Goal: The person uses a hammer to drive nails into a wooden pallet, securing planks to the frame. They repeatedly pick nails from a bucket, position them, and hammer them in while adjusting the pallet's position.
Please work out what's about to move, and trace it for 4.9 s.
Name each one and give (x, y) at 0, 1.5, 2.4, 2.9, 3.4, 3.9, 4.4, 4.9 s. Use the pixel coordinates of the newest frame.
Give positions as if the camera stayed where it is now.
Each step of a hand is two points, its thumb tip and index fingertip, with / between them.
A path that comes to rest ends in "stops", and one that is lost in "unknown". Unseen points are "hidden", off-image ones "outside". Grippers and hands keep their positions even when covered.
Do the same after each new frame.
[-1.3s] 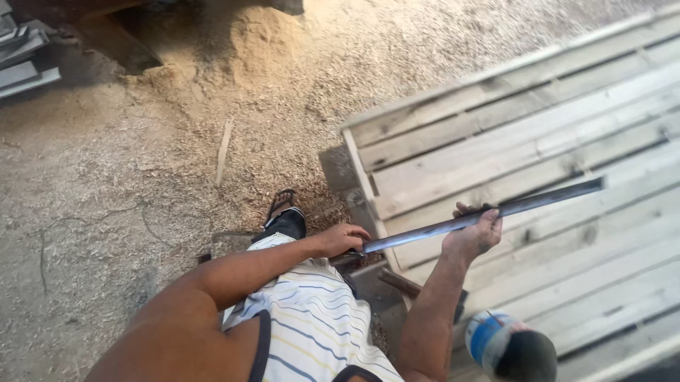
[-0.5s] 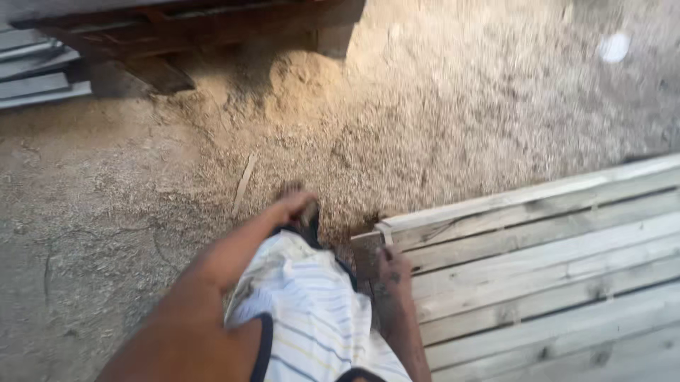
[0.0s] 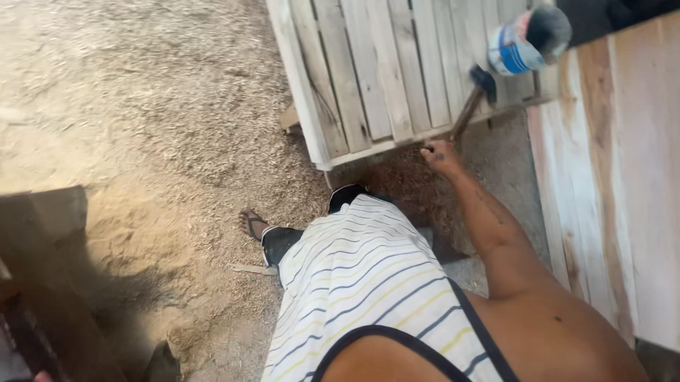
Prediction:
claw hammer with wooden handle: (474, 100) (488, 84) (483, 84) (507, 99) (400, 130) (389, 117) (382, 113) (377, 153)
left hand: (53, 312)/(58, 309) (473, 108)/(471, 106) (470, 118)/(469, 96) (503, 117)/(499, 110) (410, 142)/(406, 147) (404, 128)/(385, 138) (393, 123)/(372, 132) (398, 159)/(392, 169)
right hand: (420, 149)/(424, 145) (509, 26)/(507, 19) (543, 14)/(546, 22) (515, 76)/(515, 87) (460, 122)/(465, 132) (460, 124)/(472, 128) (460, 122)/(460, 128) (445, 115)/(441, 119)

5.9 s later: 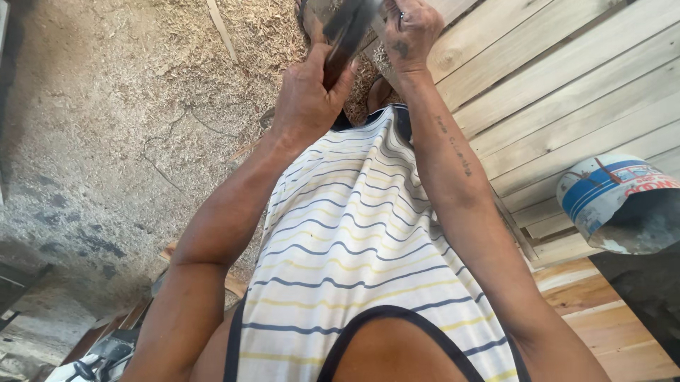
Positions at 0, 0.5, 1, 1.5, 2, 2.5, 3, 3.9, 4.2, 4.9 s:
claw hammer with wooden handle: (346, 37) (354, 28) (382, 30) (368, 33) (384, 49) (390, 67) (413, 65) (417, 79) (415, 80) (416, 101)
small metal nails: hidden hidden hidden (384, 86) (408, 41) hidden hidden (404, 110) (442, 74) hidden
left hand: (351, 64)/(337, 65) (351, 65)/(335, 40) (389, 74)/(387, 73) (388, 80)/(378, 91) (388, 95)/(368, 98) (388, 98)/(375, 85) (411, 107)/(405, 92) (412, 122)/(395, 126) (415, 119)/(393, 124) (403, 124)/(389, 119)
right hand: outside/(390, 5) outside/(393, 4) (430, 47)/(359, 57) (390, 93)/(383, 90) (413, 38)/(412, 34) (416, 40)/(415, 41) (452, 74)/(384, 77) (408, 110)/(406, 107) (445, 73)/(446, 66) (437, 74)/(433, 78)

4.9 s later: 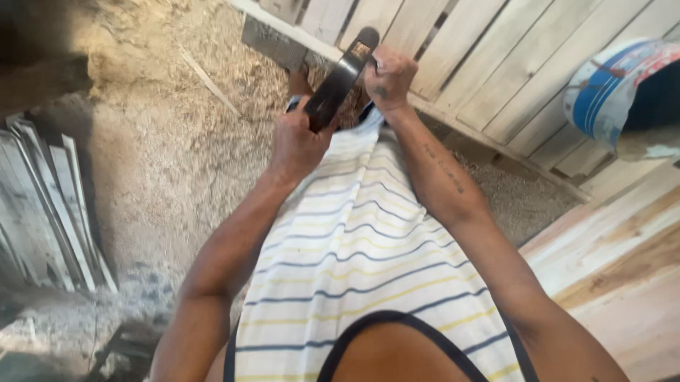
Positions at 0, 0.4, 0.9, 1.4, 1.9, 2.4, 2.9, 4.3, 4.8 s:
claw hammer with wooden handle: (341, 80) (337, 65) (359, 83) (362, 85) (369, 85) (382, 104) (362, 85) (393, 114) (417, 125)
small metal nails: hidden hidden hidden hidden (401, 70) hidden hidden (416, 135) hidden
left hand: (336, 106)/(325, 107) (337, 111)/(323, 116) (366, 127)/(363, 130) (374, 122)/(364, 126) (378, 122)/(358, 134) (381, 128)/(366, 119) (367, 130)/(359, 127) (412, 156)/(405, 159) (420, 164)/(406, 156)
right hand: (377, 49)/(375, 54) (365, 52)/(367, 50) (377, 100)/(344, 128) (371, 137)/(367, 128) (397, 65)/(397, 63) (405, 73)/(399, 70) (387, 95)/(356, 112) (421, 138)/(416, 137) (435, 89)/(432, 88)

